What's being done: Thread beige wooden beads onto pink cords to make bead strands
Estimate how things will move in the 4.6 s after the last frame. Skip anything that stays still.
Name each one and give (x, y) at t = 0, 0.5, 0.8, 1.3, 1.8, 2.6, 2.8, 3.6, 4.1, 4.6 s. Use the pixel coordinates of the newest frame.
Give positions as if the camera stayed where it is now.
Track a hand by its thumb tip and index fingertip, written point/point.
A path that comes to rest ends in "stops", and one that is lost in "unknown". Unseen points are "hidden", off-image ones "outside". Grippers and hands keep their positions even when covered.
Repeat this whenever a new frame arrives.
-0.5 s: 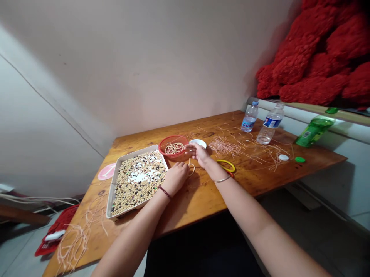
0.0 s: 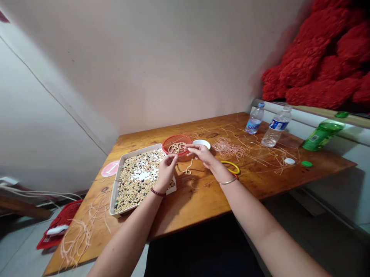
left hand: (178, 157)/(179, 158) (182, 161)/(183, 163) (181, 160)/(183, 162) (178, 157)/(180, 158) (183, 164)/(184, 162) (182, 165)/(179, 163) (181, 164)/(179, 160) (180, 162)/(181, 161) (175, 159)/(174, 158) (170, 158)/(170, 157)
right hand: (188, 150)/(185, 147) (181, 157)/(180, 157) (181, 158)/(181, 158) (181, 162)/(179, 162) (182, 158)/(182, 159) (180, 161)/(180, 162) (180, 161)/(179, 163) (180, 158)/(181, 159) (182, 154)/(184, 155) (186, 150)/(189, 152)

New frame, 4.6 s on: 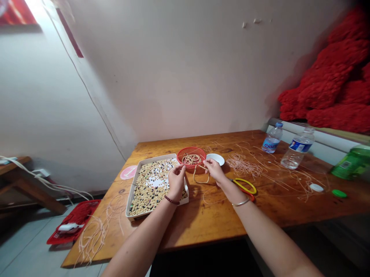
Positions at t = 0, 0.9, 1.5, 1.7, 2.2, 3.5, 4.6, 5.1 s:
left hand: (187, 166)/(186, 165) (185, 166)/(180, 165) (184, 164)/(180, 165) (184, 166)/(180, 166) (190, 168)/(189, 167) (200, 174)/(199, 174) (201, 175)/(197, 175) (199, 173)/(196, 174)
right hand: (203, 161)/(205, 163) (205, 159)/(206, 161) (200, 163)/(202, 165) (200, 162)/(202, 165) (197, 164)/(200, 166) (196, 166)/(198, 168) (197, 172)/(198, 174) (195, 170)/(194, 171)

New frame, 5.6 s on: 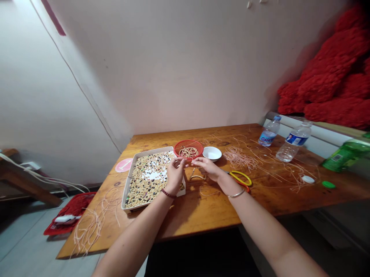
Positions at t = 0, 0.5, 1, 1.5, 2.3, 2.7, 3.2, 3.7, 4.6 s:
left hand: (187, 159)/(185, 159) (186, 158)/(183, 159) (189, 160)/(192, 163) (186, 158)/(181, 156) (189, 160)/(190, 160) (191, 161)/(189, 158) (192, 162)/(192, 160) (192, 161)/(192, 163) (192, 162)/(192, 164)

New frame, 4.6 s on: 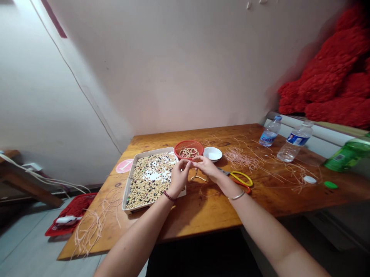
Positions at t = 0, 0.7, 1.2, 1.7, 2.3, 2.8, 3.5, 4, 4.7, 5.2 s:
left hand: (192, 162)/(193, 165) (190, 161)/(191, 163) (190, 161)/(190, 164) (191, 161)/(191, 163) (188, 160)/(189, 161) (184, 158)/(186, 161) (185, 160)/(186, 164) (186, 160)/(186, 164) (185, 160)/(186, 165) (190, 161)/(191, 164)
right hand: (191, 163)/(192, 160) (192, 162)/(192, 168) (193, 166)/(190, 166) (191, 163)/(191, 167) (195, 156)/(193, 160) (198, 153)/(197, 158) (195, 156)/(196, 161) (197, 156)/(196, 160) (200, 157)/(196, 158) (193, 161)/(192, 162)

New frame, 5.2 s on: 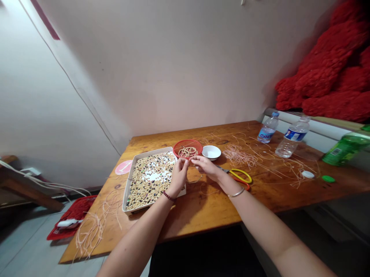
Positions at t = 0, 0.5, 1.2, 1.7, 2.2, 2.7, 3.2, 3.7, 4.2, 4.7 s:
left hand: (189, 160)/(190, 164) (190, 161)/(191, 165) (195, 165)/(194, 164) (195, 164)/(195, 165) (196, 164)/(196, 165) (193, 164)/(195, 166) (196, 166)/(197, 163) (196, 164)/(195, 166) (192, 161)/(193, 160) (187, 159)/(188, 161)

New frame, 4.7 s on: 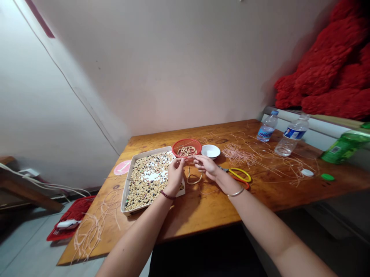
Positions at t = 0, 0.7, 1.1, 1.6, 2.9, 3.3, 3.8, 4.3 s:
beige bead strand on pink cord: (194, 175) (194, 175) (195, 174) (196, 172) (195, 166) (192, 171) stops
right hand: (194, 156)/(190, 159) (194, 153)/(188, 157) (195, 152)/(191, 160) (199, 151)/(195, 157) (209, 145)/(205, 153) (205, 146)/(208, 156) (193, 160)/(194, 166) (196, 154)/(199, 163)

